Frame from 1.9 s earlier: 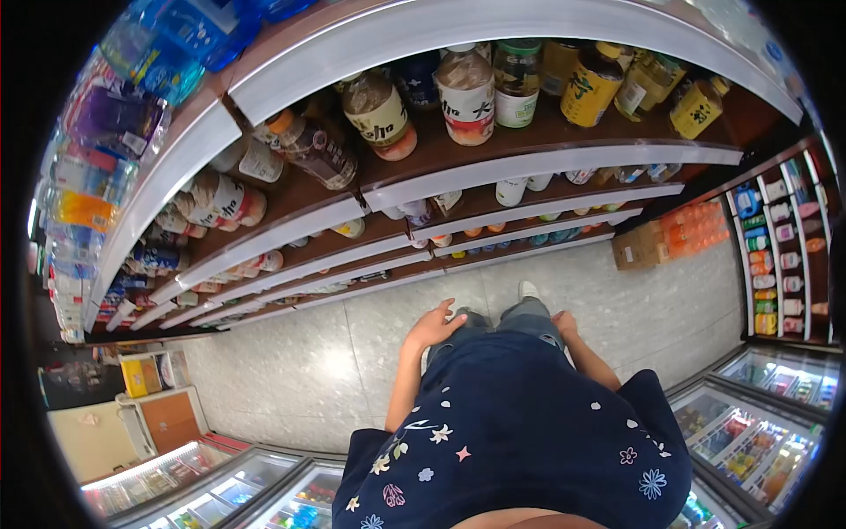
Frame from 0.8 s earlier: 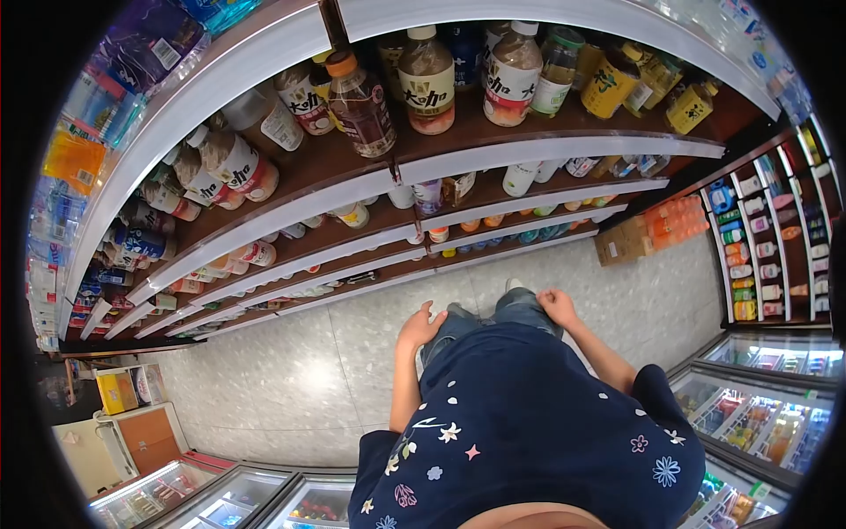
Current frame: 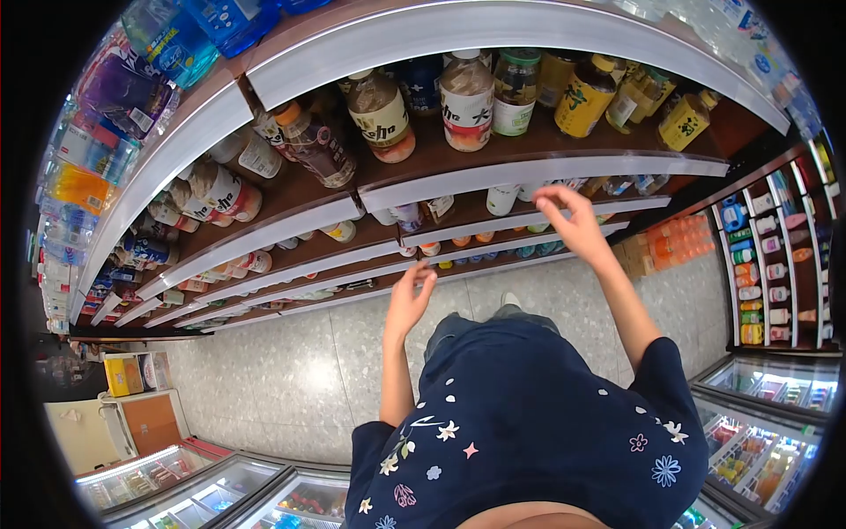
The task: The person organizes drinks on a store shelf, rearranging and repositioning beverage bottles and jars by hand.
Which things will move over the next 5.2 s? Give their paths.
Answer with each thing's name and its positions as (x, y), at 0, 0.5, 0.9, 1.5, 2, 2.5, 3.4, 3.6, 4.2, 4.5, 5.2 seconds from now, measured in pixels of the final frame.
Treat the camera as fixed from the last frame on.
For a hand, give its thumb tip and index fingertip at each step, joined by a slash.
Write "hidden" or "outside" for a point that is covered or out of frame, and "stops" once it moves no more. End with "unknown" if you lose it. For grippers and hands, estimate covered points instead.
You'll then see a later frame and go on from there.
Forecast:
white and pink label drink bottle: (467, 103) (467, 103) (465, 100) (442, 102) (443, 96) stops
left hand: (435, 277)/(428, 262) (477, 148)/(449, 117) (494, 124)/(439, 86) (467, 127)/(476, 103) (500, 131)/(473, 101) (490, 127)/(471, 101) (491, 125)/(471, 101) (490, 126)/(471, 101) (496, 126)/(471, 100) (490, 126)/(471, 102) (489, 126)/(471, 101)
right hand: (540, 204)/(536, 195) (516, 99)/(550, 65) (499, 112)/(536, 74) (501, 116)/(533, 77) (498, 130)/(518, 81) stops

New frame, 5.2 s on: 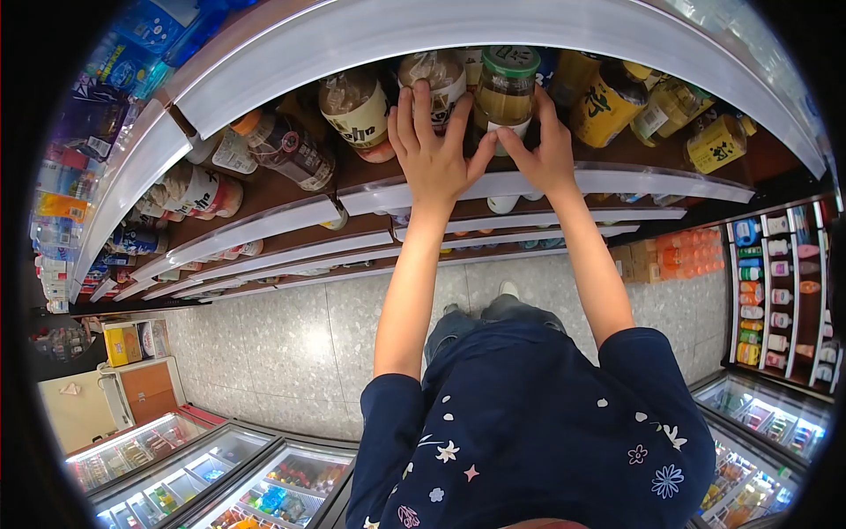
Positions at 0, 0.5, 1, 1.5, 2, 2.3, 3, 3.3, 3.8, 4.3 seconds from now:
white and pink label drink bottle: (434, 87) (434, 86) (428, 93) (418, 101) (412, 105) (412, 106) (412, 102) stops
green-capped tea bottle: (505, 96) (505, 96) (504, 103) (504, 109) (505, 111) (505, 111) (501, 108) (493, 108) (477, 109) (478, 104)
left hand: (488, 130)/(468, 99) (491, 130)/(467, 99) (457, 122)/(462, 94) (450, 118)/(450, 95) (447, 124)/(447, 93) (450, 118)/(445, 90) (483, 131)/(445, 103) (484, 133)/(444, 102) stops

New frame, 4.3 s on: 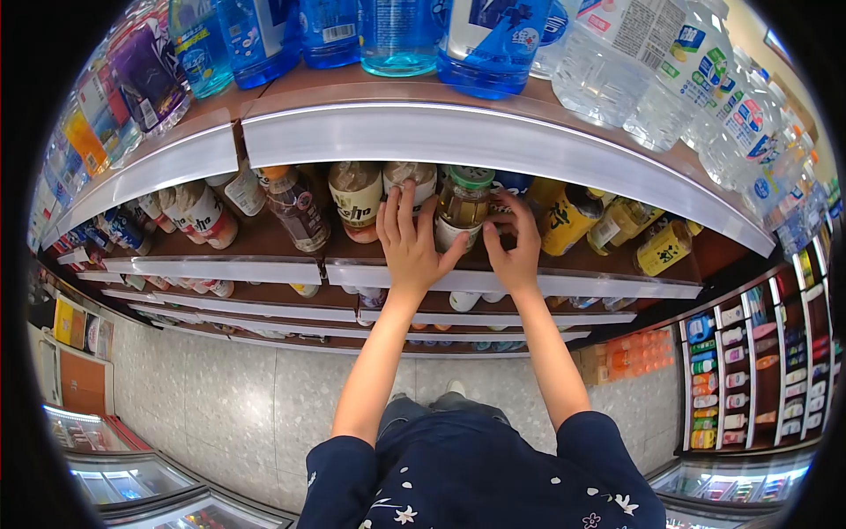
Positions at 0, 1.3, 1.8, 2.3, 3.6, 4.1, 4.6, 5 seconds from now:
white and pink label drink bottle: (410, 192) (402, 183) (403, 186) (406, 186) (428, 197) (448, 195) (438, 181) (438, 181)
green-capped tea bottle: (463, 209) (468, 206) (459, 204) (454, 204) (461, 195) (475, 181) stops
white and pink label drink bottle: hidden hidden (496, 194) (498, 194) (528, 215) (514, 212) (472, 197) (472, 199)
left hand: (464, 230)/(432, 198) (467, 235)/(430, 198) (468, 237)/(424, 208) (469, 237)/(425, 195) (483, 204)/(463, 194) (500, 224)/(467, 187) (487, 212)/(443, 189) unknown
right hand: (487, 225)/(502, 193) (491, 179)/(491, 148) (480, 180)/(489, 158) (498, 205)/(522, 164) (514, 255)/(547, 208) (512, 250)/(537, 215) (545, 259)/(551, 248) (597, 247)/(610, 239)

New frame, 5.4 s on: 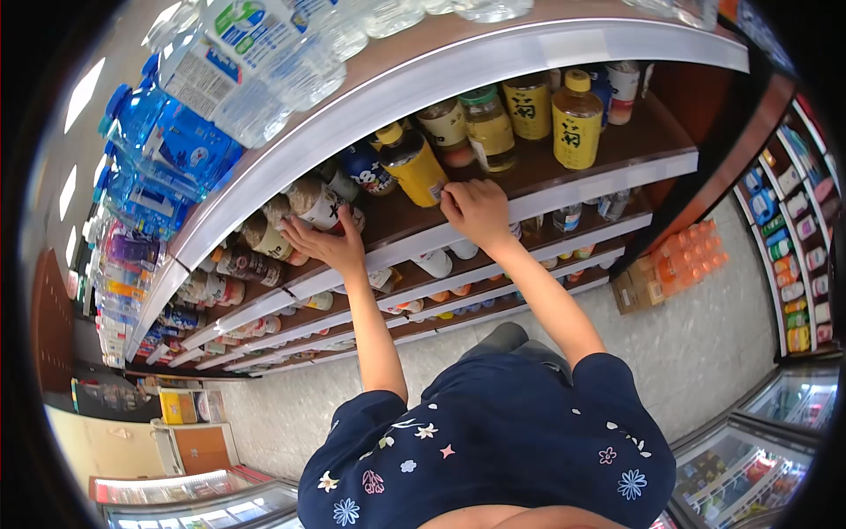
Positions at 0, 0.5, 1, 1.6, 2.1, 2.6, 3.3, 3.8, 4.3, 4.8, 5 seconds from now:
right hand: (448, 194)/(452, 192) (496, 190)/(501, 185) (483, 155)/(522, 120) (484, 165)/(510, 133) (498, 158)/(525, 126) (496, 159)/(519, 126) (497, 157)/(517, 128) (501, 155)/(519, 129) (506, 155)/(521, 127) (504, 156)/(519, 133) (504, 154)/(520, 125)

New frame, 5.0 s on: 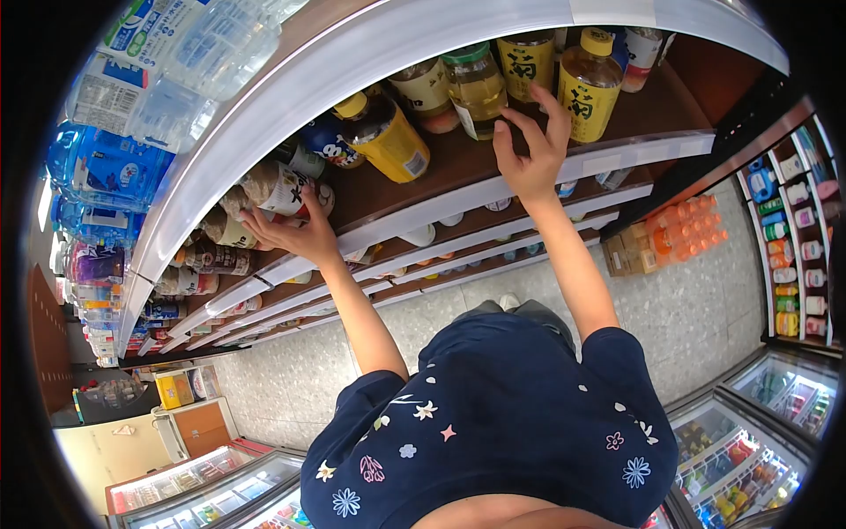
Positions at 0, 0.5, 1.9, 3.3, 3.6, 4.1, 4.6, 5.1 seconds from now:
right hand: (497, 123)/(519, 90) (502, 122)/(525, 93) (493, 127)/(505, 100) (496, 124)/(508, 98) (499, 121)/(510, 97) (496, 122)/(515, 91) (498, 125)/(530, 101) (495, 125)/(504, 106)

